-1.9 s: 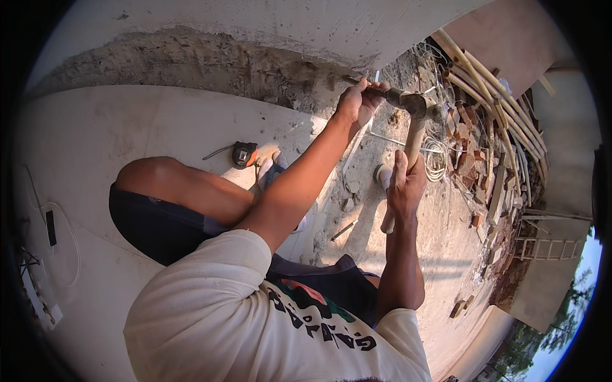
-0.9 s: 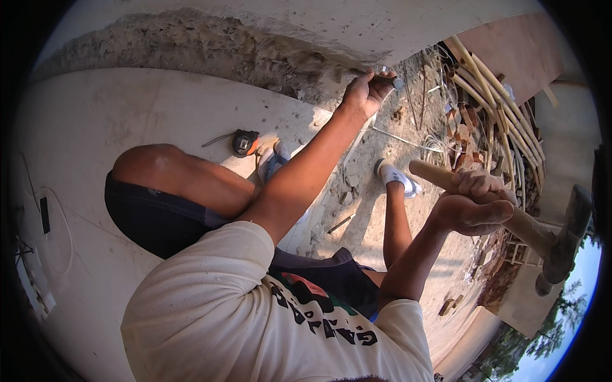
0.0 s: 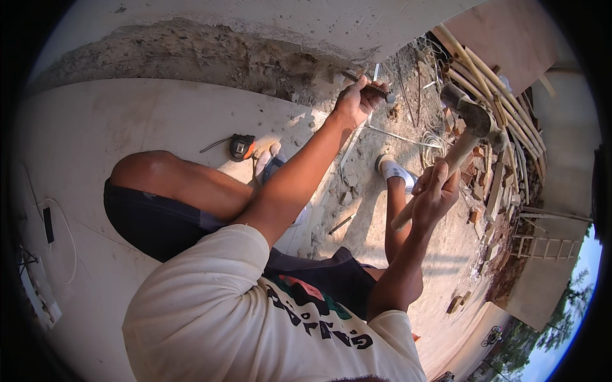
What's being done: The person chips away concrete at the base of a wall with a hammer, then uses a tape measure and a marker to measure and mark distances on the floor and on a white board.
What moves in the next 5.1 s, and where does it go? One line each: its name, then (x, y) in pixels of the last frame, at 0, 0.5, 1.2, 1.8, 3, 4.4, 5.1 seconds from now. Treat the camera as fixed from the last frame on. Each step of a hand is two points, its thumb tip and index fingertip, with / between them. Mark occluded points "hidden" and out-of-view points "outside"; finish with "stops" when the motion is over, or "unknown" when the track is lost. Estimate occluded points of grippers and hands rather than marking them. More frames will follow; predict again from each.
ball-peen hammer with wooden handle: (457, 155) (421, 141) (476, 157) (489, 161) (502, 167) (529, 229) (479, 181)
left hand: (363, 76)/(373, 83) (358, 75)/(370, 80) (356, 73)/(369, 78) (358, 72)/(371, 79) (356, 70)/(368, 75) (353, 69)/(367, 71) (361, 69)/(374, 72)
right hand: (442, 164)/(435, 162) (407, 150)/(405, 156) (447, 155)/(453, 157) (458, 156)/(463, 160) (472, 159)/(474, 164) (536, 188)/(532, 198) (445, 155)/(450, 160)

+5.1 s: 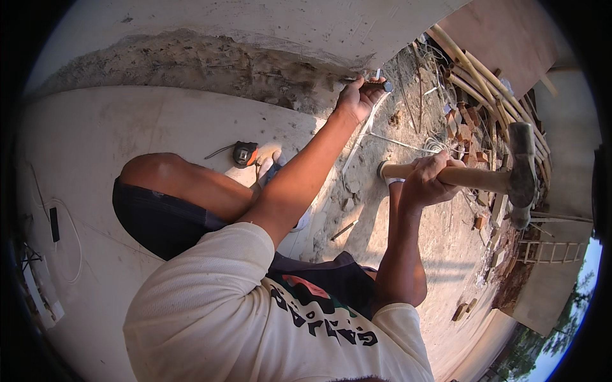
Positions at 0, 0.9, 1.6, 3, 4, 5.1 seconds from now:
ball-peen hammer with wooden handle: (475, 179) (481, 158) (518, 184) (526, 211) (466, 153) (414, 147)
right hand: (440, 154)/(445, 159) (446, 161)/(451, 163) (485, 173)/(490, 175) (494, 162)/(494, 170) (441, 161)/(447, 160) (400, 162)/(405, 162)

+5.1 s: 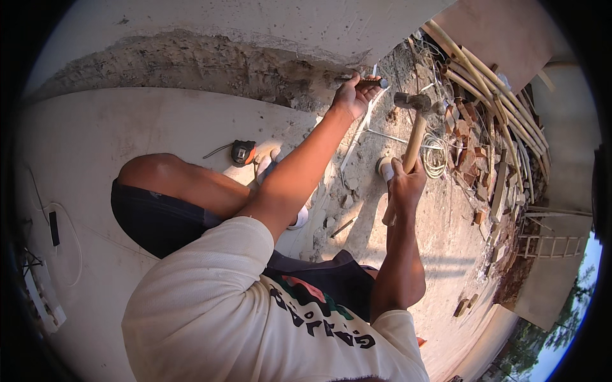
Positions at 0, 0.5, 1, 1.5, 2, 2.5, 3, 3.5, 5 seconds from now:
ball-peen hammer with wooden handle: (414, 145) (440, 151) (522, 181) (457, 184) (459, 197) (461, 194) (487, 167) (390, 161) (487, 185)
steel chisel: (363, 82) (370, 85) (356, 84) (362, 129) (343, 102) (350, 99) stops
left hand: (357, 73)/(370, 75) (355, 74)/(367, 77) (357, 74)/(369, 77) (365, 120)/(370, 127) (342, 93)/(349, 100) (342, 87)/(353, 93) (345, 90)/(355, 98) (345, 94)/(355, 102) (346, 92)/(358, 97)
right hand: (400, 159)/(405, 160) (419, 152)/(422, 155) (487, 151)/(490, 161) (425, 181)/(428, 185) (432, 193)/(434, 198) (424, 167)/(426, 170) (450, 162)/(454, 168) (374, 178)/(378, 180) (461, 172)/(462, 177)

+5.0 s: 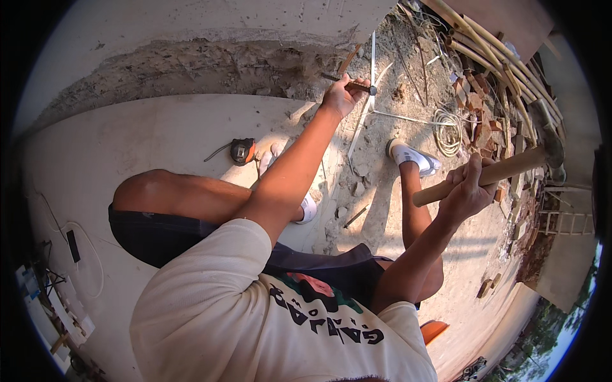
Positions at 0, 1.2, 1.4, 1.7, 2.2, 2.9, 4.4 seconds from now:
ball-peen hammer with wooden handle: (503, 170) (432, 152) (499, 177) (381, 142) (478, 173) (433, 155) (444, 160)
right hand: (474, 155)/(475, 161) (411, 158)/(416, 159) (471, 154)/(471, 159) (368, 155)/(373, 155) (439, 148)/(440, 149) (407, 153)/(411, 155) (413, 166)/(418, 170)

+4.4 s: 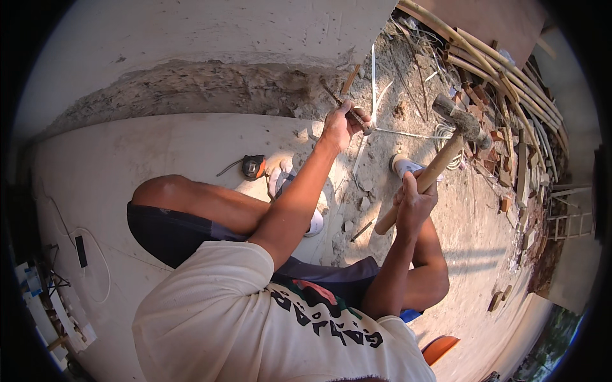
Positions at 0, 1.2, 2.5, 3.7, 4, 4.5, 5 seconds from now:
ball-peen hammer with wooden handle: (438, 164) (393, 139) (387, 143) (450, 162) (463, 135) (391, 139) (475, 174)
steel chisel: (346, 108) (349, 82) (351, 85) (355, 84) (344, 81) (341, 87) (350, 83)
left hand: (346, 101)/(356, 107) (346, 73)/(360, 78) (338, 73)/(353, 76) (340, 74)/(356, 75) (335, 72)/(352, 73) (335, 68)/(351, 69) (339, 74)/(353, 77)
right hand: (409, 172)/(415, 175) (393, 159)/(397, 160) (375, 156)/(383, 155) (419, 151)/(421, 156) (433, 150)/(439, 152) (378, 157)/(384, 153) (439, 149)/(442, 152)

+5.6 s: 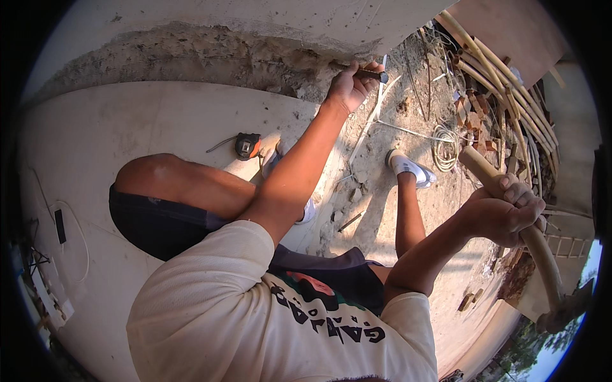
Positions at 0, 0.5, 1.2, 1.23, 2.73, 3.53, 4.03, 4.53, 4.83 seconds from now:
ball-peen hammer with wooden handle: (534, 241) (536, 196) (421, 174) (421, 174) (516, 246) (465, 192) (529, 207) (458, 136) (476, 185)
steel chisel: (362, 73) (360, 71) (357, 85) (356, 90) (351, 88) (358, 82) (353, 77) (356, 76) (361, 78)
left hand: (353, 61)/(370, 64) (350, 58)/(371, 61) (355, 75)/(368, 83) (357, 81)/(369, 89) (337, 74)/(348, 76) (340, 69)/(351, 69) stops
right hand: (544, 196)/(533, 207) (510, 163)/(510, 171) (394, 187)/(400, 187) (393, 188)/(399, 188) (485, 193)/(490, 198) (420, 156)/(428, 162) (490, 164)/(501, 164) (416, 159)/(427, 154) (430, 152)/(438, 154)

